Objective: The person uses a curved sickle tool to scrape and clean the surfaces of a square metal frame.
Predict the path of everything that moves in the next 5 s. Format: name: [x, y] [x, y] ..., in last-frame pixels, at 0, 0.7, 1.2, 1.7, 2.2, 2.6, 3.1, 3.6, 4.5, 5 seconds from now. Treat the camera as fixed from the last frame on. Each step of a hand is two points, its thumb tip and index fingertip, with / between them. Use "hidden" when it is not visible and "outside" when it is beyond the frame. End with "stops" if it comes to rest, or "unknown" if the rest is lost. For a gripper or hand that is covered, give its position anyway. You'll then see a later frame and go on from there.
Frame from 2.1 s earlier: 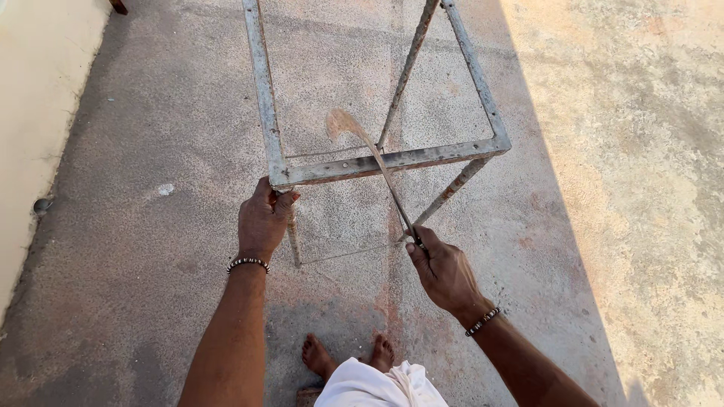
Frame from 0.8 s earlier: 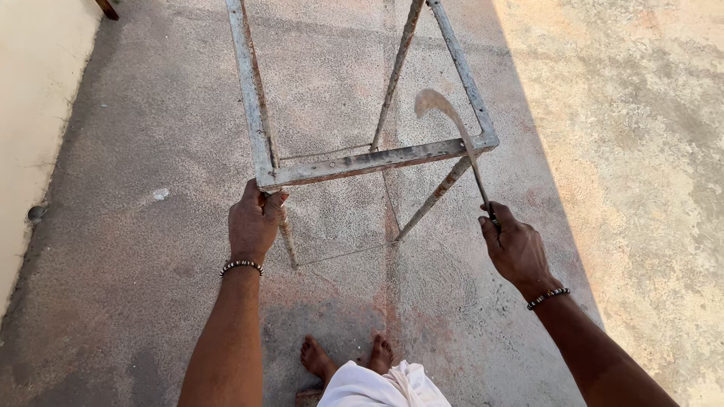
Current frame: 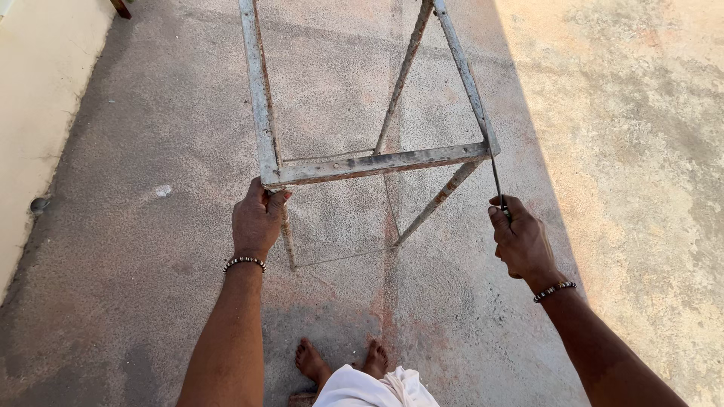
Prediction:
curved sickle with wooden handle: [492, 156] [484, 159] [430, 159] [423, 151] [420, 159] [451, 162] [492, 138] [501, 135] [499, 142] [515, 144]
right hand: [499, 211]/[499, 207] [480, 212]/[467, 221] [432, 216]/[428, 230] [433, 212]/[429, 226] [447, 225]/[453, 216] [473, 225]/[482, 199] [496, 217]/[503, 208] [524, 208]/[528, 196] [512, 212]/[515, 210] [514, 205]/[515, 209]

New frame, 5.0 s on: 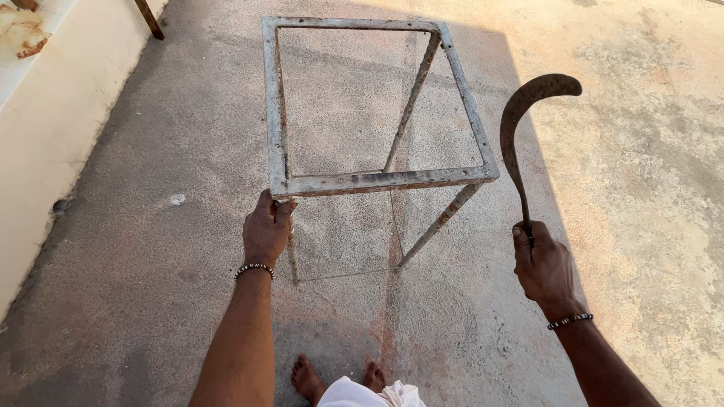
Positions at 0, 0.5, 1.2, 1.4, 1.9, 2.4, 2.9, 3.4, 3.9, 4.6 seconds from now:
curved sickle with wooden handle: [510, 158] [495, 161] [499, 162] [475, 164] [510, 157] [477, 156] [482, 156] [491, 158] [480, 161] [457, 247]
right hand: [509, 217]/[511, 221] [488, 211]/[484, 225] [494, 219]/[491, 233] [494, 222]/[490, 236] [502, 218]/[498, 230] [479, 218]/[477, 232] [469, 210]/[467, 223] [471, 207]/[468, 221] [461, 213]/[460, 227] [444, 296]/[446, 312]

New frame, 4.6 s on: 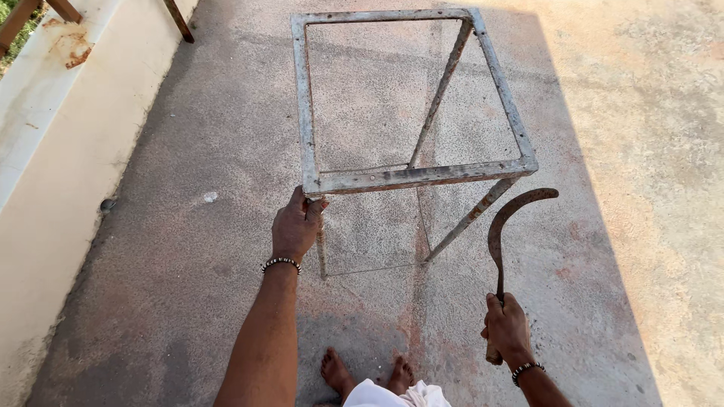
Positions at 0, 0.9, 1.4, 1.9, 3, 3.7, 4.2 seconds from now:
curved sickle with wooden handle: [497, 251] [505, 160] [383, 180] [389, 173] [365, 162] [357, 147] [366, 156]
left hand: [322, 200]/[313, 197] [335, 223]/[313, 215] [392, 229]/[403, 233] [369, 232]/[363, 238] [355, 226]/[348, 231] [342, 215]/[335, 222] [352, 219]/[345, 226]
right hand: [483, 301]/[485, 317] [484, 213]/[482, 228] [405, 270]/[407, 231] [497, 180]/[514, 157] [498, 175]/[518, 153] stops

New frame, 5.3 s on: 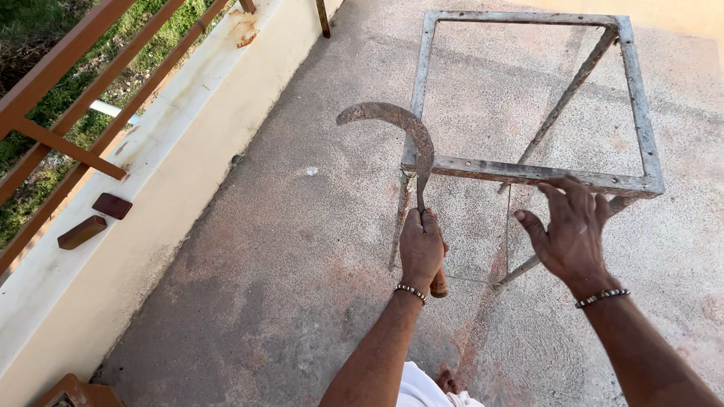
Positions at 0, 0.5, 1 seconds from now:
curved sickle with wooden handle: [424, 164] [430, 129] [578, 75]
left hand: [431, 211]/[437, 220] [396, 181]/[407, 176] [420, 212]/[418, 191]
right hand: [519, 216]/[541, 188] [440, 222]/[451, 212] [548, 175]/[571, 182]

